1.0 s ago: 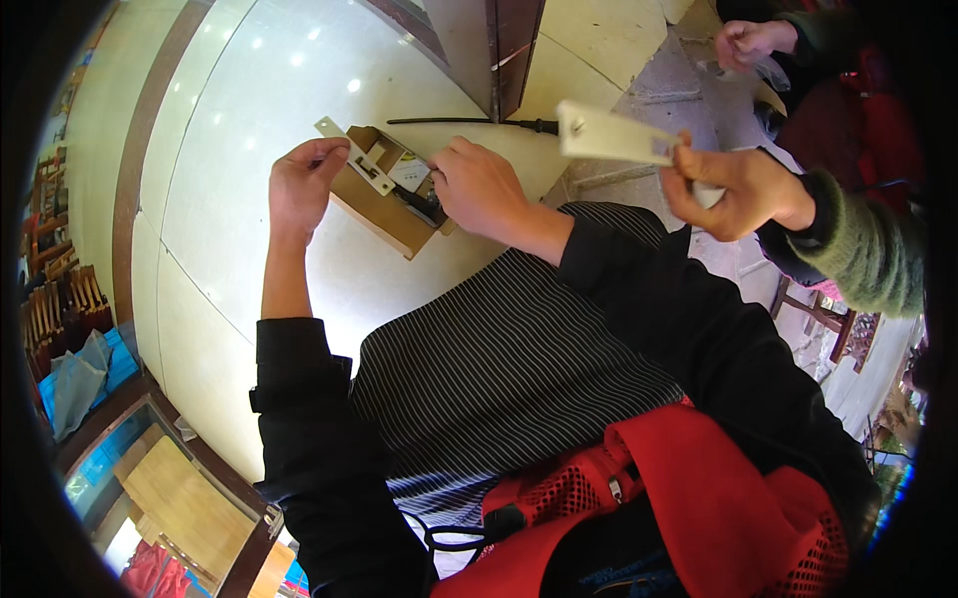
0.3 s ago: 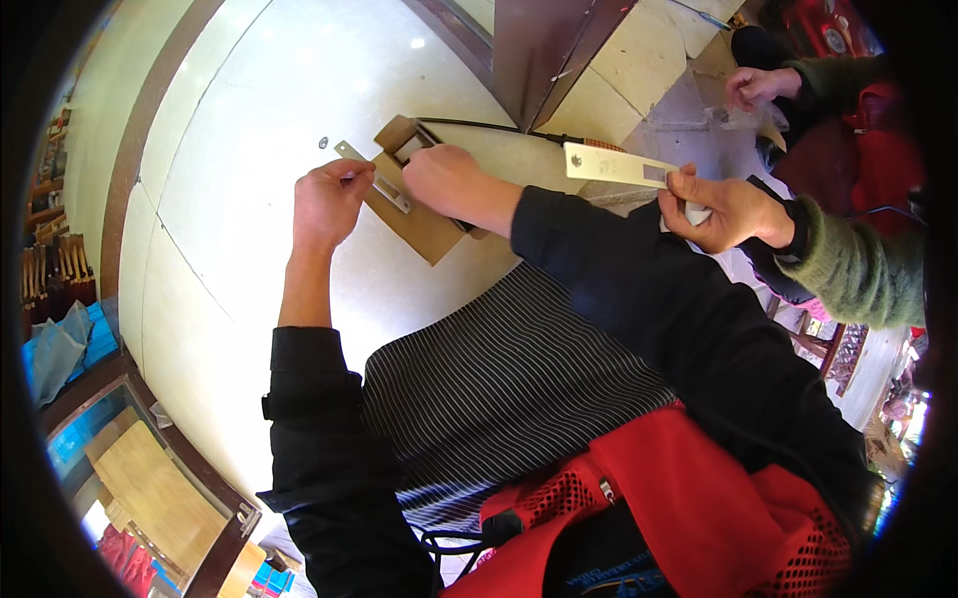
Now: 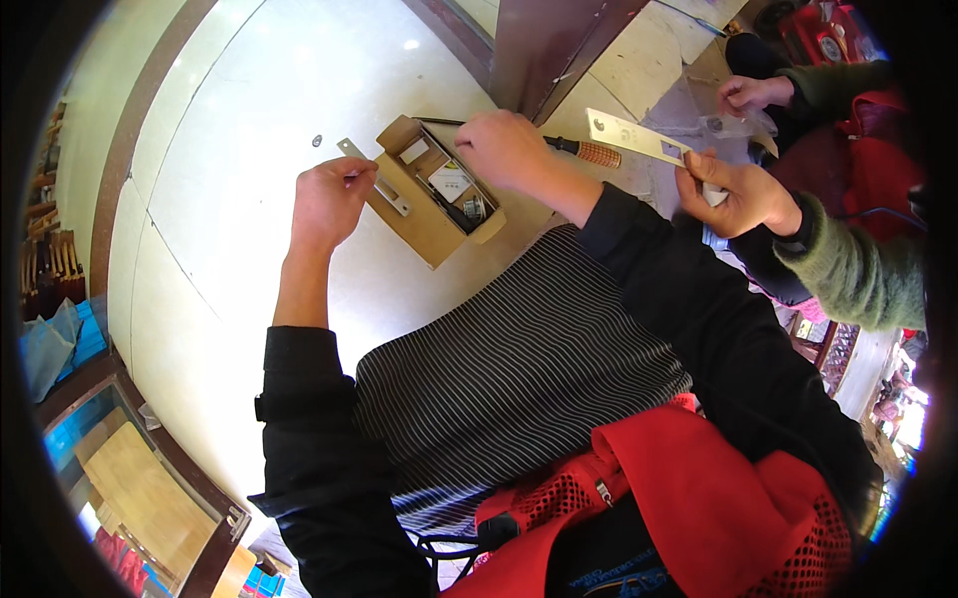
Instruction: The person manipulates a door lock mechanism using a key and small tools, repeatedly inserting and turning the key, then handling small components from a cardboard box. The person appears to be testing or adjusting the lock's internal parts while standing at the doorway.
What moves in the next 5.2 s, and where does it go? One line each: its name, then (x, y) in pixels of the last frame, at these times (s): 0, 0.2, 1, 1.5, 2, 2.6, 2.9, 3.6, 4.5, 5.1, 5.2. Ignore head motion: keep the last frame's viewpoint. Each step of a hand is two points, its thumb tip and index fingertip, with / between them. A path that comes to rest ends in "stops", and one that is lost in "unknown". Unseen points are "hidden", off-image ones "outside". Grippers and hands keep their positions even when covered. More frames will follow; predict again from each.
slotted metal strike plate: (374, 176) (386, 176) (411, 162) (415, 150) (413, 161) (409, 165) (408, 167) (408, 167) hidden hidden hidden
left hand: (369, 173)/(369, 169) (378, 172)/(380, 167) (428, 207)/(422, 182) (439, 195)/(445, 191) (468, 206)/(460, 205) (438, 176)/(432, 178) (461, 211)/(451, 212) (458, 144)/(457, 142) unknown
right hand: (464, 148)/(466, 151) (436, 153)/(436, 155) (466, 209)/(464, 197) (491, 167)/(493, 162) (490, 194)/(498, 191) (486, 193)/(496, 193) (491, 194)/(495, 193) (488, 178)/(488, 177) unknown

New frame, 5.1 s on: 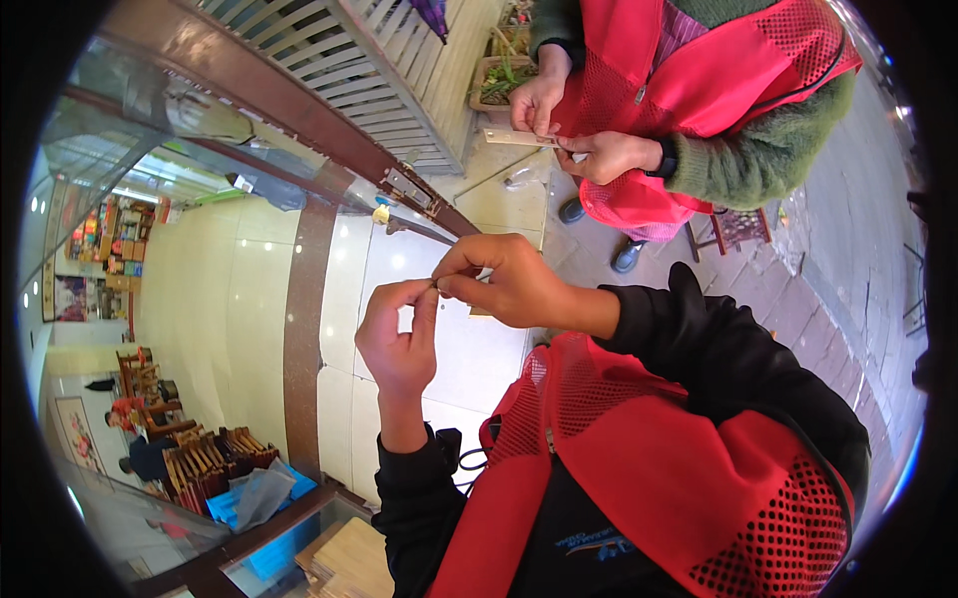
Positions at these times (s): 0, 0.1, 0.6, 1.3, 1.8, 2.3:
small metal screw: (434, 283) (433, 270) (437, 198) (407, 175) stops
left hand: (426, 292)/(420, 283) (427, 277)/(422, 268) (422, 203)/(436, 200) (399, 184)/(408, 196) (401, 182)/(411, 187) (397, 193)/(410, 180)
right hand: (450, 289)/(445, 281) (451, 277)/(446, 268) (443, 210)/(444, 207) (420, 189)/(418, 181) (418, 182)/(417, 178) (415, 179)/(417, 176)

